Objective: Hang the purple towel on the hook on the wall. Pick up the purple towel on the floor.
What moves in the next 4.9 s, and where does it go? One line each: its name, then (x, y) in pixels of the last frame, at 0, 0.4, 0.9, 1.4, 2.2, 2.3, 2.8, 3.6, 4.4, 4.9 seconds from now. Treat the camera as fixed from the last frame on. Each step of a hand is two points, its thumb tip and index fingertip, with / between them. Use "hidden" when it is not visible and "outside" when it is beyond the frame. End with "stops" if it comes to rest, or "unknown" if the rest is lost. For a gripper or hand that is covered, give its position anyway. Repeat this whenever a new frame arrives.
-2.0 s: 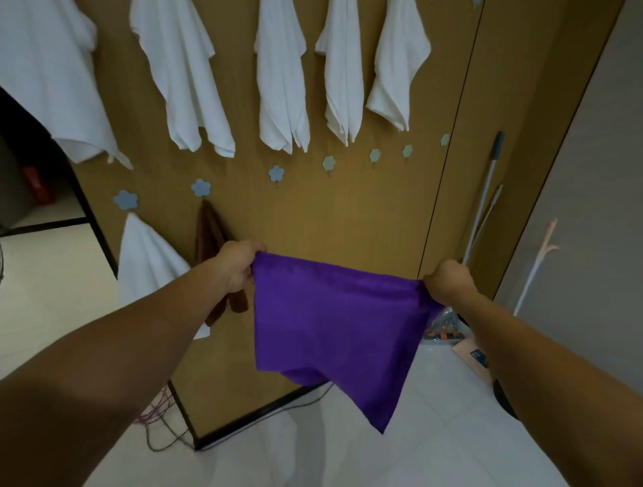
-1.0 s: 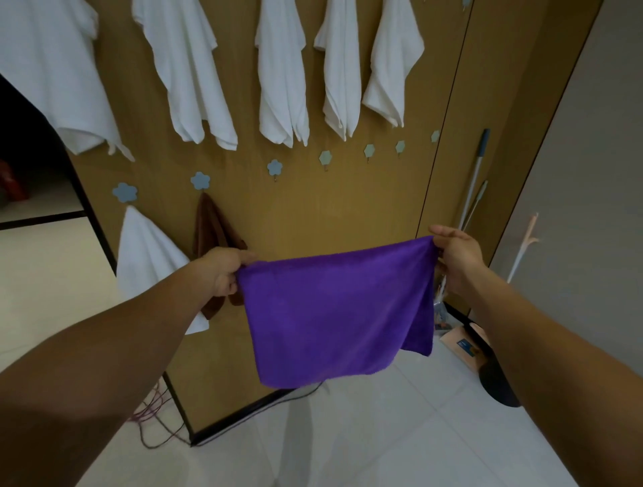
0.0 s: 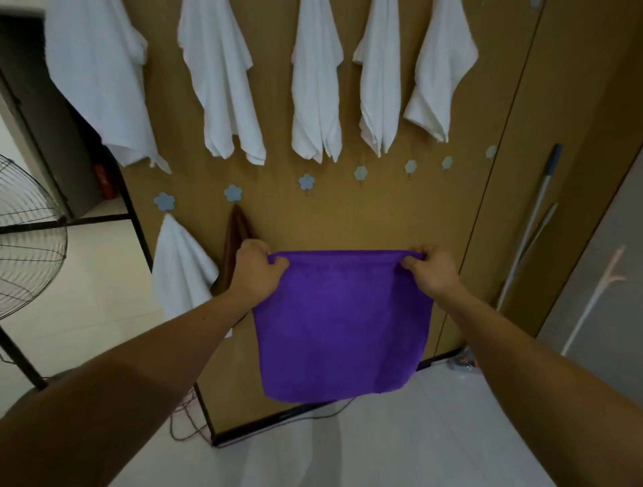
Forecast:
purple towel: (342, 323) (335, 296) (318, 252) (308, 242) (311, 253) (309, 254) (310, 260) (317, 264) stops
left hand: (283, 257)/(274, 266) (285, 212)/(291, 209) (294, 197)/(294, 201) (293, 194)/(288, 198) (311, 214)/(309, 207) (314, 217)/(311, 211) (302, 248)/(303, 240) (308, 287)/(298, 279) outside outside
right hand: (404, 260)/(410, 264) (341, 235)/(343, 231) (325, 198)/(331, 203) (317, 193)/(320, 196) (313, 217)/(312, 204) (311, 218)/(309, 206) (319, 230)/(319, 235) (336, 275)/(353, 263) outside outside

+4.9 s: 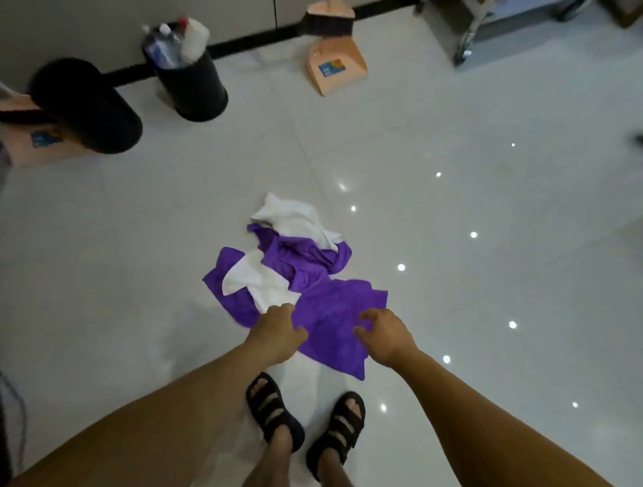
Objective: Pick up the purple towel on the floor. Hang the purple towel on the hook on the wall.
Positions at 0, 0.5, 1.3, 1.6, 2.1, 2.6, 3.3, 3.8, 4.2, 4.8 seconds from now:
purple towel: (337, 319) (337, 319) (338, 312) (353, 311) (297, 199) (70, 154) outside outside outside outside
left hand: (304, 328)/(290, 305) (330, 353)/(324, 341) (348, 344)/(347, 318) (346, 291)/(351, 287) (235, 100)/(262, 102) unknown
right hand: (354, 328)/(359, 318) (360, 367)/(364, 368) (359, 337)/(362, 338) (367, 290)/(370, 297) (231, 133)/(277, 116) unknown

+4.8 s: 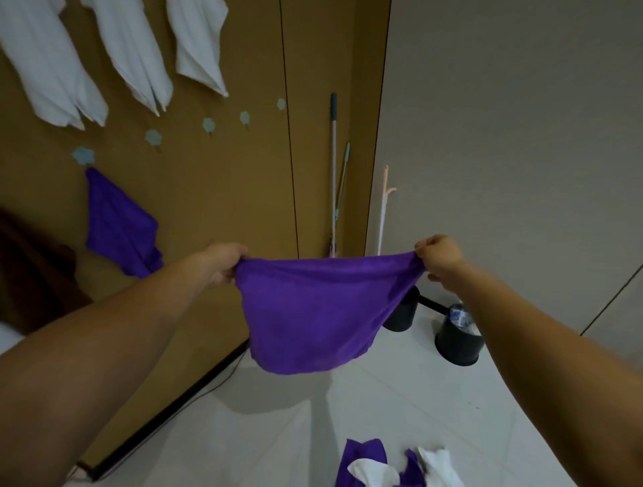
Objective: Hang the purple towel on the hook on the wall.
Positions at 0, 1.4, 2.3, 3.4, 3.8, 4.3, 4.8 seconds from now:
purple towel: (321, 309) (180, 239) (191, 186) (179, 186) (181, 185) (180, 194) (182, 189)
left hand: (247, 259)/(249, 259) (131, 207)/(122, 214) (160, 159)/(162, 166) (158, 168)/(156, 172) (161, 170)/(157, 159) (170, 189)/(167, 183) (179, 213)/(181, 214)
right hand: (419, 247)/(415, 251) (250, 191)/(254, 193) (195, 154)/(198, 155) (170, 164)/(175, 160) (175, 170)/(162, 161) (173, 194)/(168, 185) (192, 208)/(200, 202)

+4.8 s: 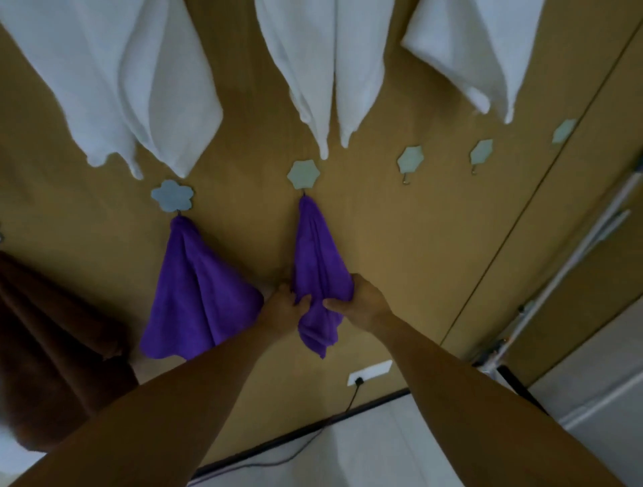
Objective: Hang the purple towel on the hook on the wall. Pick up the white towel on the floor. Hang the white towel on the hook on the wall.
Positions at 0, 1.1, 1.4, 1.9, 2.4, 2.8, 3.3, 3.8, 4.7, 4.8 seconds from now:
purple towel: (320, 276) outside stops
left hand: (301, 301)/(304, 299) outside outside outside outside outside outside unknown
right hand: (324, 302)/(341, 284) outside unknown

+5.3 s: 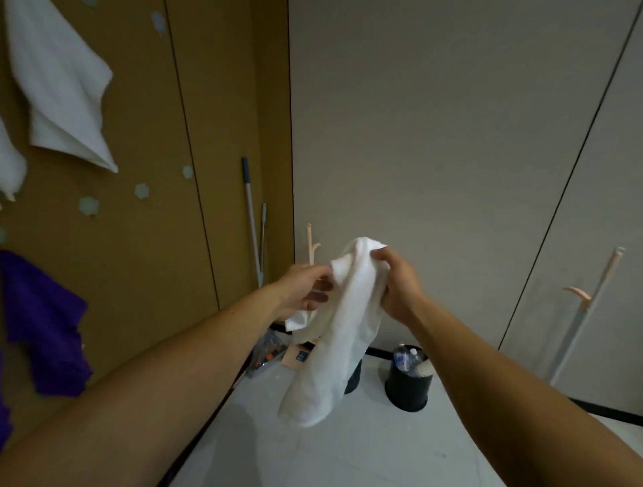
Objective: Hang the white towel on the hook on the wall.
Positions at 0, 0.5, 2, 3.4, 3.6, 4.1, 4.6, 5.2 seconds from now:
white towel: (337, 329) (302, 347) (320, 357) (319, 359) (315, 360) (292, 321) (232, 276) (204, 220)
left hand: (334, 267)/(337, 279) (285, 275)/(293, 286) (237, 265)/(237, 268) (254, 311)/(250, 307) (248, 306)/(239, 301) (210, 266)/(210, 280) (182, 208)/(171, 219) (178, 166)/(174, 177)
right hand: (368, 255)/(362, 260) (332, 256)/(337, 263) (387, 302)/(386, 313) (394, 295)/(401, 276) (389, 294)/(391, 288) (348, 244)/(346, 254) (257, 240)/(258, 222) (218, 163)/(217, 167)

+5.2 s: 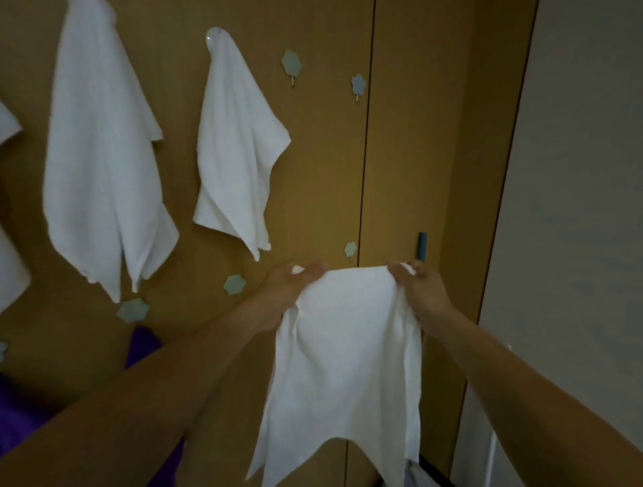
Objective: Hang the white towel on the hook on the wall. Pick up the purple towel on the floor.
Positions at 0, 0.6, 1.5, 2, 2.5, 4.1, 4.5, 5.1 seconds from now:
white towel: (344, 367) (335, 229) (288, 171) (290, 179) (289, 180) (296, 178) (308, 189) hidden
left hand: (329, 265)/(321, 276) (320, 133)/(313, 147) (273, 65)/(260, 61) (287, 94)/(282, 70) (303, 100)/(296, 105) (301, 200)/(300, 204) unknown
right hand: (390, 261)/(386, 265) (360, 146)/(366, 148) (311, 79)/(317, 82) (307, 85)/(312, 70) (302, 98)/(295, 90) (312, 199)/(316, 193) (350, 321)/(367, 311) outside

